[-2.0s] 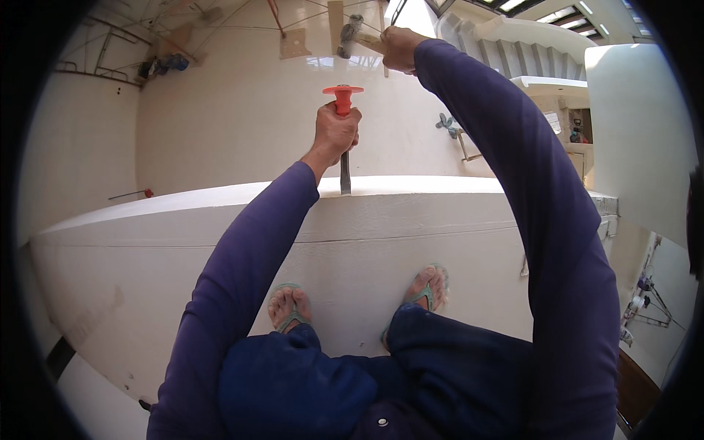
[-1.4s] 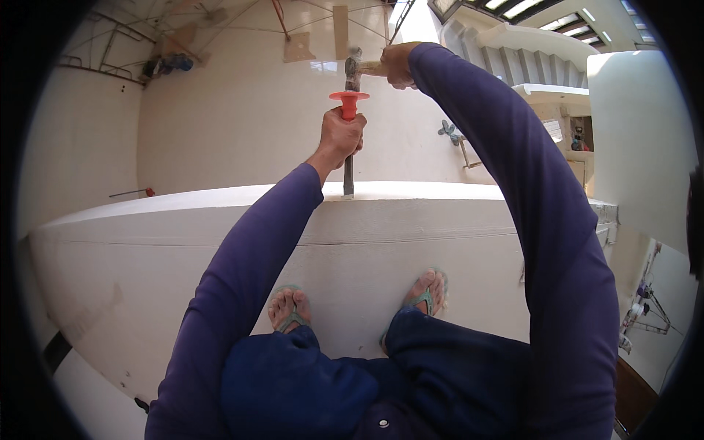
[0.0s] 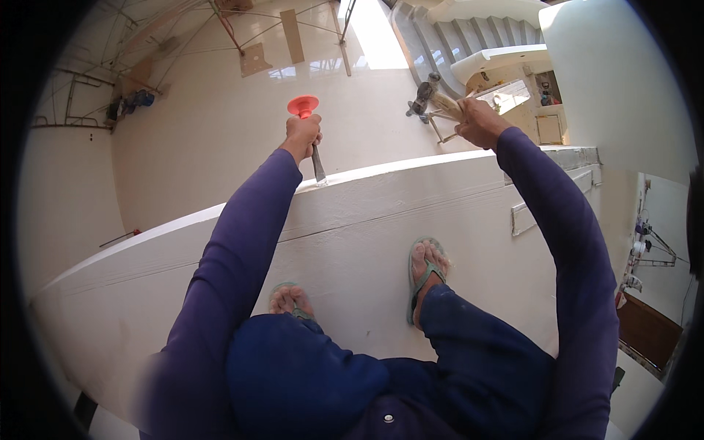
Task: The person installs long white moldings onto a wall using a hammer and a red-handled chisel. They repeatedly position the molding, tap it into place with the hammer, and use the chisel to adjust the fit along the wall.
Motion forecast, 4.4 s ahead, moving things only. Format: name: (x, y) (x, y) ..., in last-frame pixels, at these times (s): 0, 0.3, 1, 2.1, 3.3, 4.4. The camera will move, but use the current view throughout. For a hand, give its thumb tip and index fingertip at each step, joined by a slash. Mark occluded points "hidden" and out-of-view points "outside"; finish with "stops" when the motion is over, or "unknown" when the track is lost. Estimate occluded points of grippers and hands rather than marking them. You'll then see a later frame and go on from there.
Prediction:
red-handled chisel: (310, 140) (292, 146) (400, 167) (537, 151) (531, 170) (539, 171)
wooden-handled ball-peen hammer: (459, 112) (502, 204) (453, 265) (532, 225) (592, 209) (582, 200)
left hand: (316, 119)/(311, 122) (298, 122)/(293, 127) (432, 146)/(419, 155) (549, 151)/(541, 151) (538, 179)/(538, 174) (547, 178)/(545, 173)
right hand: (459, 127)/(461, 121) (493, 214)/(503, 208) (439, 272)/(452, 265) (534, 214)/(527, 218) (593, 203)/(589, 205) (581, 189)/(575, 194)

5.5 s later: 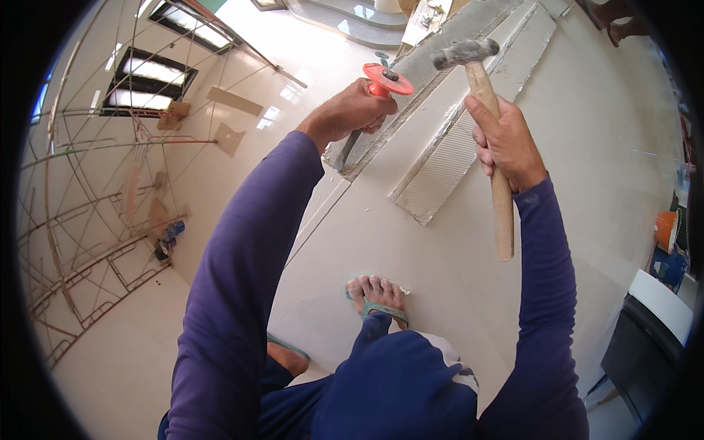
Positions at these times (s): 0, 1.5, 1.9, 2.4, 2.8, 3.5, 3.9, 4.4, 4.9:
red-handled chisel: (364, 117) (370, 123) (380, 128) (354, 129) (371, 123) (388, 119) (422, 124) (482, 203) (464, 231)
wooden-handled ball-peen hammer: (494, 132) (442, 283) stops
left hand: (396, 110)/(386, 105) (378, 122)/(377, 107) (333, 153)/(318, 156) (321, 156)/(314, 159) (327, 150)/(317, 156) (344, 147)/(332, 145) (339, 148)/(328, 145) (330, 148)/(320, 151) (333, 151)/(323, 150)
right hand: (463, 104)/(474, 122) (357, 75)/(373, 78) (385, 91)/(394, 81) (355, 81)/(358, 74) (389, 79)/(390, 72) (418, 109)/(404, 94) (453, 124)/(445, 107) (501, 205)/(501, 189) (486, 230)/(480, 213)

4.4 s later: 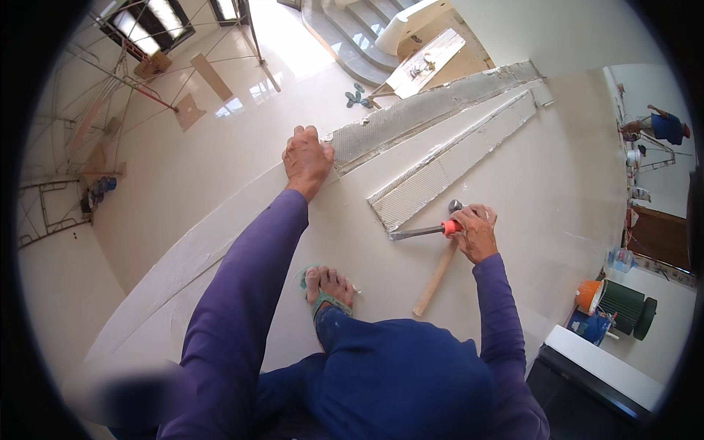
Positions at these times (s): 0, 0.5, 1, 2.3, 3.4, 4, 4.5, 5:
red-handled chisel: (437, 229) (415, 250) (425, 242) stops
long white molding strip: (215, 236) (215, 236) (221, 230) (213, 241) (218, 244) (218, 257) (227, 278) (244, 280)
left hand: (324, 144)/(313, 144) (325, 148)/(315, 144) (327, 142)/(319, 139) (137, 288)/(138, 287) (148, 292)/(138, 290) (153, 318)/(139, 309) (156, 332)/(153, 324) (178, 344)/(163, 329)
right hand: (450, 236)/(453, 222) (432, 254)/(430, 239) (330, 129)/(332, 131) (339, 121)/(362, 119) (337, 117)/(351, 129) (361, 136)/(361, 143) (383, 176)/(387, 166) (381, 195)/(383, 189)

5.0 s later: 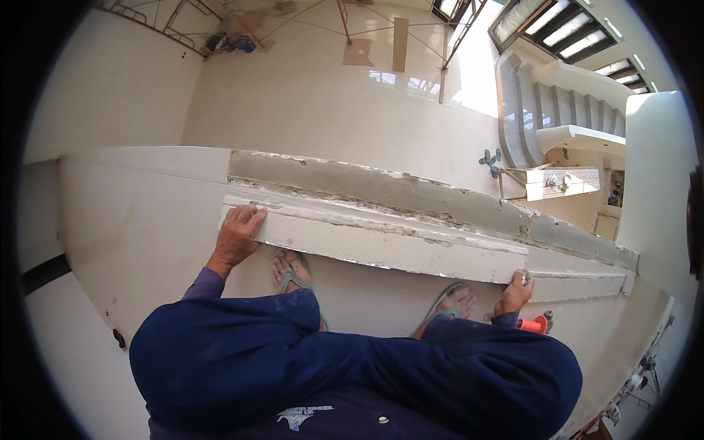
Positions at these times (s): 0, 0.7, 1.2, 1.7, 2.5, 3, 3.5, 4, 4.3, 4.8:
red-handled chisel: (526, 326) (526, 326) (526, 326) (517, 320) (505, 323) (484, 345) (476, 353) (476, 367) (484, 413) hidden
wooden-handled ball-peen hammer: (542, 330) (542, 330) (542, 330) (542, 330) (542, 330) (521, 348) (510, 345) (509, 364) (528, 428) hidden
long white molding strip: (380, 240) (385, 239) (388, 242) (407, 241) (392, 242) stops
left hand: (260, 234)/(264, 210) (251, 234)/(262, 202) (247, 238)/(265, 198) (247, 237)/(261, 200) (243, 235)/(258, 199) (243, 238)/(257, 200) (241, 240)/(258, 200) (250, 244)/(268, 205) (293, 276)/(282, 275) unknown
right hand: (519, 270)/(521, 267) (512, 262)/(516, 264) (508, 265)/(512, 266) (527, 316)/(533, 317) (516, 317)/(524, 339) (484, 337)/(492, 341) (469, 349)/(477, 349) (467, 363)/(477, 361) (471, 414)/(484, 407) outside

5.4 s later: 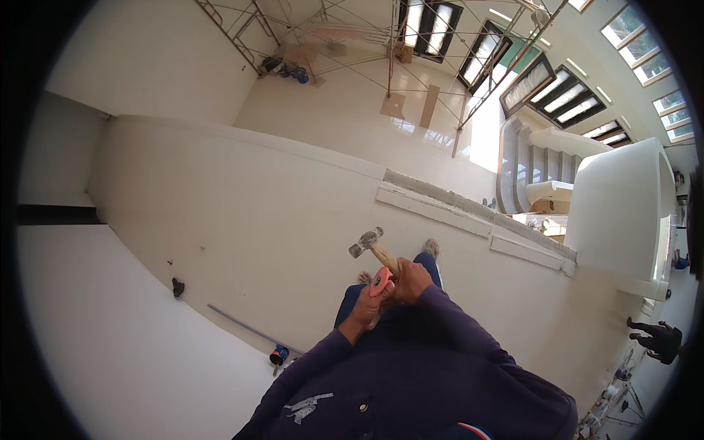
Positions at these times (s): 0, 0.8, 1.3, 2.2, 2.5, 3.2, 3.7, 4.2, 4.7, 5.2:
red-handled chisel: (377, 295) (237, 183) (219, 193) (182, 190) (242, 147) (303, 149) (310, 125) (320, 130) stops
wooden-handled ball-peen hammer: (398, 271) (294, 129) (285, 133) (273, 182) (326, 132) (326, 152) (314, 141) (319, 146) stops
left hand: (389, 283)/(395, 278) (220, 168)/(224, 175) (230, 193)/(228, 192) (185, 202)/(187, 199) (243, 153)/(247, 153) (305, 151)/(308, 151) (321, 119)/(318, 120) (328, 121)/(329, 124) stops
right hand: (383, 286)/(400, 275) (307, 177)/(329, 176) (316, 206)/(328, 204) (256, 221)/(265, 224) (319, 175)/(330, 184) (332, 196)/(341, 196) (335, 189)/(339, 184) stops

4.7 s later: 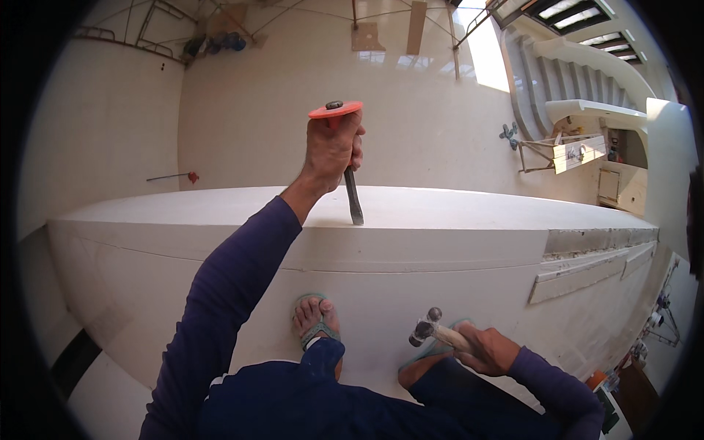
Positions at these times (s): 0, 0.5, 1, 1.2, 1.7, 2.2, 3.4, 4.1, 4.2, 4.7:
red-handled chisel: (347, 165) (351, 165) (355, 162) (354, 166) (354, 164) (358, 160) stops
wooden-handled ball-peen hammer: (464, 344) (465, 344) (511, 57) (422, 75) (430, 51) (430, 24) (428, 68) (416, 63) (417, 62) (418, 31)
left hand: (363, 107)/(356, 124) (369, 106)/(361, 124) (372, 115)/(363, 130) (370, 116)/(363, 130) (371, 117)/(364, 131) (374, 119)/(368, 132) (373, 123)/(366, 134) stops
right hand: (459, 358)/(460, 338) (458, 357)/(463, 340) (451, 34)/(477, 49) (415, 95)/(424, 84) (429, 72)/(431, 59) (419, 49)/(420, 42) (432, 83)/(429, 73) (412, 72)/(412, 63) (421, 78)/(417, 68) (424, 64)/(420, 56)

